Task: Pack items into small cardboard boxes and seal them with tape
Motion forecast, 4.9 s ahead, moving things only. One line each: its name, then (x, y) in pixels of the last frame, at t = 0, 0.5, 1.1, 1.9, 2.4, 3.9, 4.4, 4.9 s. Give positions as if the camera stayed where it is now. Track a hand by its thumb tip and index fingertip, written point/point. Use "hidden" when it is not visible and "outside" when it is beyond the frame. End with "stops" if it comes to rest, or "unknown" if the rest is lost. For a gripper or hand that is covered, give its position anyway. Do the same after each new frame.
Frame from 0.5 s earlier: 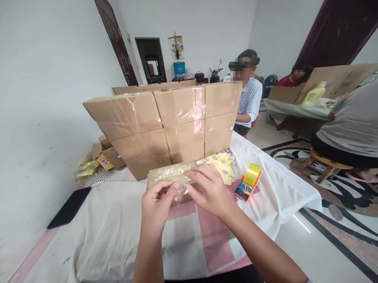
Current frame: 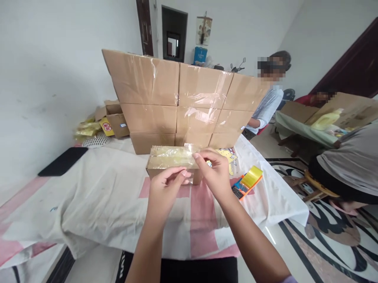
strip of clear tape: (190, 161) (217, 158) (177, 151) (178, 161) (174, 152) hidden hidden hidden
left hand: (188, 170)/(186, 168) (133, 172)/(134, 173) (177, 170)/(182, 163) (174, 170)/(167, 156) (172, 171)/(170, 161) (176, 178)/(178, 167) (175, 173)/(175, 167) (177, 176)/(177, 171)
right hand: (194, 155)/(193, 164) (218, 159)/(209, 162) (179, 152)/(178, 152) (181, 154)/(182, 157) (180, 150)/(180, 149) (180, 145)/(182, 146) (178, 153)/(179, 145) (178, 163)/(175, 150)

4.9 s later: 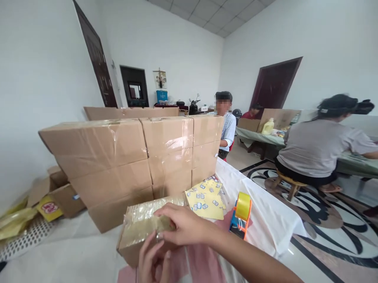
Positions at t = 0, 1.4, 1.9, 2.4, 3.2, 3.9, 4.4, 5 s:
right hand: (161, 235)/(154, 216) (153, 224)/(146, 215) (150, 223)/(156, 209) (177, 199)/(176, 198) (220, 185)/(216, 184) (215, 204)/(213, 205) (210, 186)/(207, 188) (198, 206)/(192, 203)

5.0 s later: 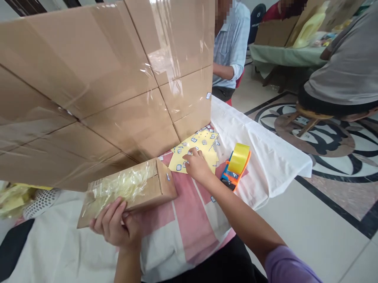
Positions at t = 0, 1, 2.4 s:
small white sticker label: hidden (190, 158) (181, 159)

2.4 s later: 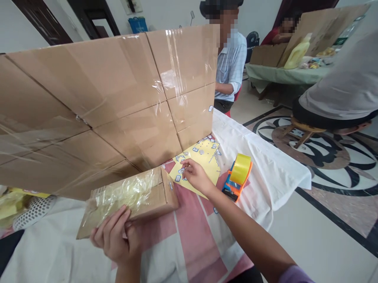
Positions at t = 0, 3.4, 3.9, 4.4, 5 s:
small cardboard box: (130, 201) hidden hidden (119, 204) (110, 208)
small white sticker label: (184, 167) (160, 185) (160, 183) (160, 185) (154, 190)
right hand: (183, 173)/(181, 165) (165, 199)/(159, 184) (166, 182)/(158, 184) (178, 168)/(175, 164) (150, 241)/(156, 176)

